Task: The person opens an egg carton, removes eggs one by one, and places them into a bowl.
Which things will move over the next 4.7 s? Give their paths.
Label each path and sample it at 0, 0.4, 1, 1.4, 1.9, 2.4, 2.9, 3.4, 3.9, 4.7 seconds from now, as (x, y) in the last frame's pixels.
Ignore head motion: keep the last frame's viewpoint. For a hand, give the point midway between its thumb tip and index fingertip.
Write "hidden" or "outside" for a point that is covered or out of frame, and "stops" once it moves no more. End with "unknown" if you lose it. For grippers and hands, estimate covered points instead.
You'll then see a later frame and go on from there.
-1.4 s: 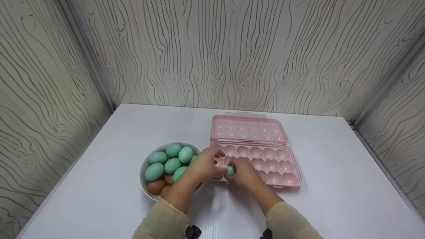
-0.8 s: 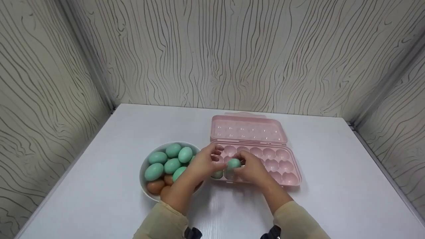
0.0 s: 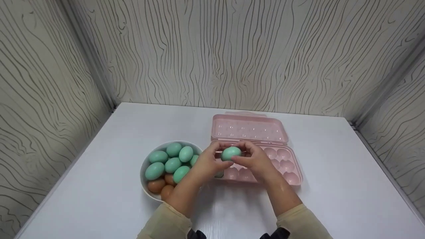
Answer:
green egg: (231, 154) (226, 155) (201, 158) (200, 167) (201, 172) (197, 180) stops
left hand: (238, 159) (236, 160) (212, 164) (206, 174) (207, 178) (207, 178) (208, 176) (209, 163) (212, 160) (215, 161)
right hand: (237, 158) (234, 158) (240, 155) (242, 155) (242, 155) (242, 156) (242, 157) (231, 166) (220, 173) (218, 175)

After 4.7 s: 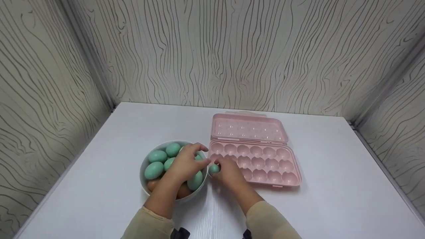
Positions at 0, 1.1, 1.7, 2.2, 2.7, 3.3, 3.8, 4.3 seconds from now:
green egg: (214, 169) (217, 166) (222, 154) (221, 153) (215, 155) (195, 165) (177, 174) hidden
left hand: (215, 160) (214, 158) (220, 161) (229, 159) (225, 159) (203, 171) (182, 180) unknown
right hand: (218, 175) (221, 172) (227, 158) (226, 156) (223, 156) (232, 154) (235, 155) unknown

